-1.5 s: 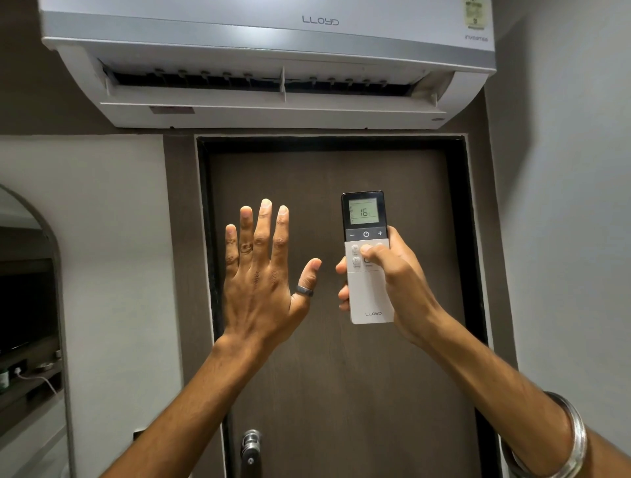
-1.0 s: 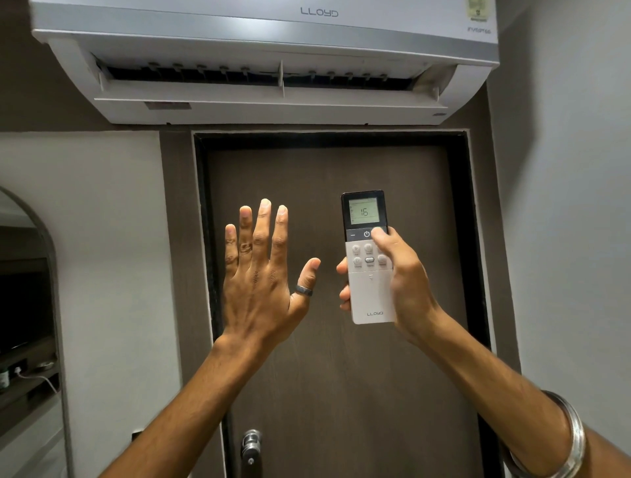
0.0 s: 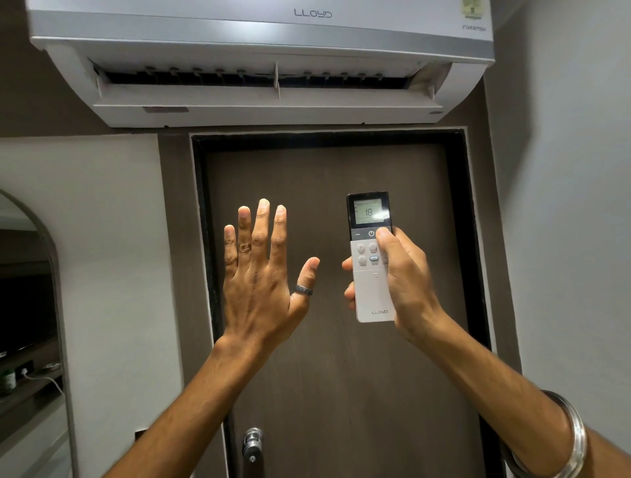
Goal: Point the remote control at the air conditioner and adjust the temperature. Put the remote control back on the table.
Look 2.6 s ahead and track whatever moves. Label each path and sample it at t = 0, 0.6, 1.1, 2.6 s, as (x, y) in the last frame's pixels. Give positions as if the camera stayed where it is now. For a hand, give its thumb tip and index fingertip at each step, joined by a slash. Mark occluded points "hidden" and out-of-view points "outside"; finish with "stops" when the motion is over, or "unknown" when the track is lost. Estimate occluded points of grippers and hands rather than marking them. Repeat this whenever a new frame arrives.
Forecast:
white air conditioner remote control: (373, 257) (368, 261) (369, 256) outside
left hand: (312, 255)/(275, 207) (309, 261)/(271, 211) (314, 258)/(277, 207) outside
right hand: (379, 229)/(363, 237) (376, 231)/(358, 238) (377, 229)/(361, 230) outside

